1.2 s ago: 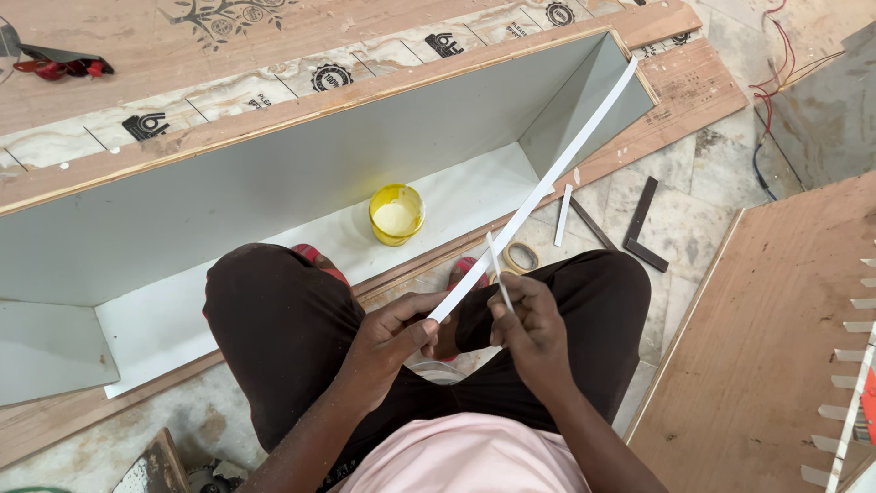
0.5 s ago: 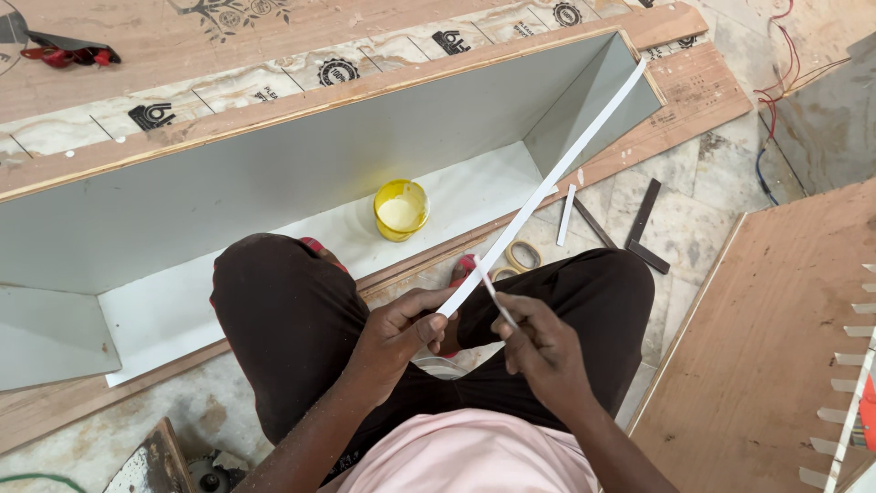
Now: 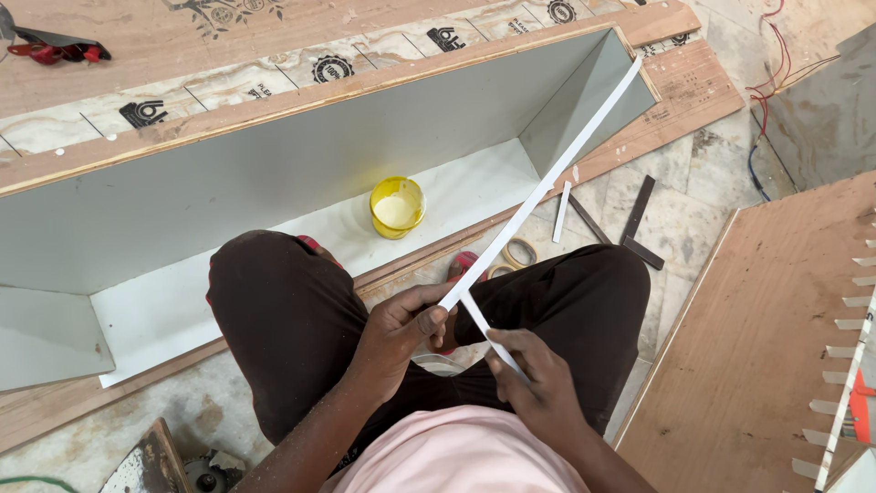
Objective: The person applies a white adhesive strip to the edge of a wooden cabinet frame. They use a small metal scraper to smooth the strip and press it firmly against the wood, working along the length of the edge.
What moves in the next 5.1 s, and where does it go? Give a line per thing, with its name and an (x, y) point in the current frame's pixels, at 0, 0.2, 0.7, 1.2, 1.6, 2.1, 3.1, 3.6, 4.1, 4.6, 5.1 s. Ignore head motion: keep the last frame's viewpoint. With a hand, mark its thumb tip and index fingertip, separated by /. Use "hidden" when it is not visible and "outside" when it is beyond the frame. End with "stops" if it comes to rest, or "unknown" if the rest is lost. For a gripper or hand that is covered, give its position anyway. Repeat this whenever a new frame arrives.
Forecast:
long white edge strip: (546, 183) (548, 189) (557, 191) (567, 193) (567, 198) (550, 185) (564, 194) (570, 201) (569, 206) (572, 207) (570, 213)
short flat whitish scraper: (489, 331) (514, 299) (501, 290) (548, 294) (538, 293) (500, 295) (543, 286) (559, 285) (587, 205) stops
left hand: (442, 309)/(458, 290) (448, 314)/(462, 293) (457, 317)/(471, 299) (466, 323)/(478, 309) (472, 330)/(482, 314) (452, 306)/(465, 287) (463, 315)/(478, 304) (472, 336)/(484, 326) (473, 343)/(486, 332) (473, 348)/(483, 335) (449, 293)/(482, 313)
right hand: (497, 360)/(493, 334) (521, 336)/(519, 311) (505, 330)/(505, 302) (554, 330)/(545, 307) (544, 324)/(542, 301) (507, 327)/(504, 295) (553, 321)/(535, 310) (581, 266)/(562, 263) (578, 224)/(560, 221) stops

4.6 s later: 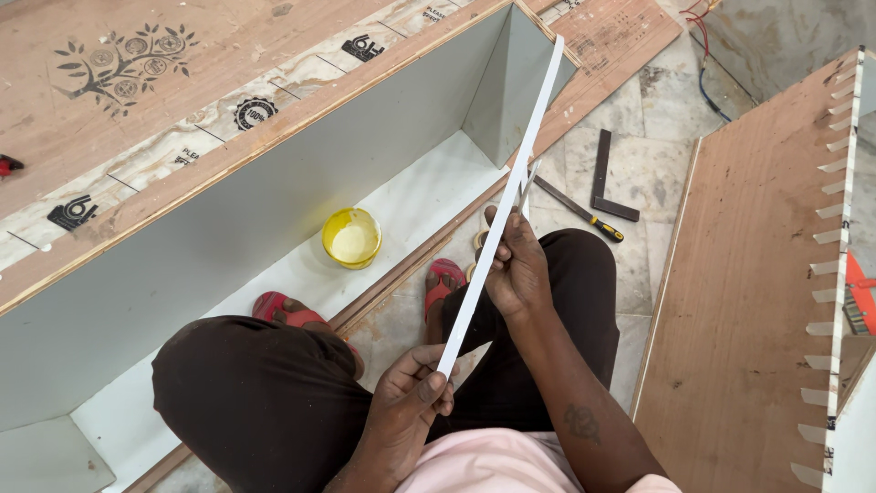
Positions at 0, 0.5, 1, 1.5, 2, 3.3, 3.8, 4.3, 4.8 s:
long white edge strip: (506, 203) (508, 208) (505, 212) (505, 211) (500, 207) (508, 207) (521, 214) (520, 221) (528, 226)
short flat whitish scraper: (527, 189) (525, 193) (521, 198) (545, 219) (527, 236) (541, 250) (507, 341) (535, 403) (506, 390)
left hand: (440, 374)/(451, 355) (401, 326)/(444, 333) (469, 266)/(492, 279) (471, 264)/(490, 274) (465, 258)/(485, 268) (479, 255)/(498, 268) (496, 265)/(516, 269) (497, 275)/(516, 277) (500, 277)/(519, 285)
right hand: (517, 215)/(503, 215) (516, 218)/(503, 216) (511, 223)/(492, 228) (522, 239)/(540, 223) (524, 264)/(523, 228) (555, 281)/(546, 250) (503, 373)/(507, 334) (544, 430)/(533, 398) (523, 426)/(510, 389)

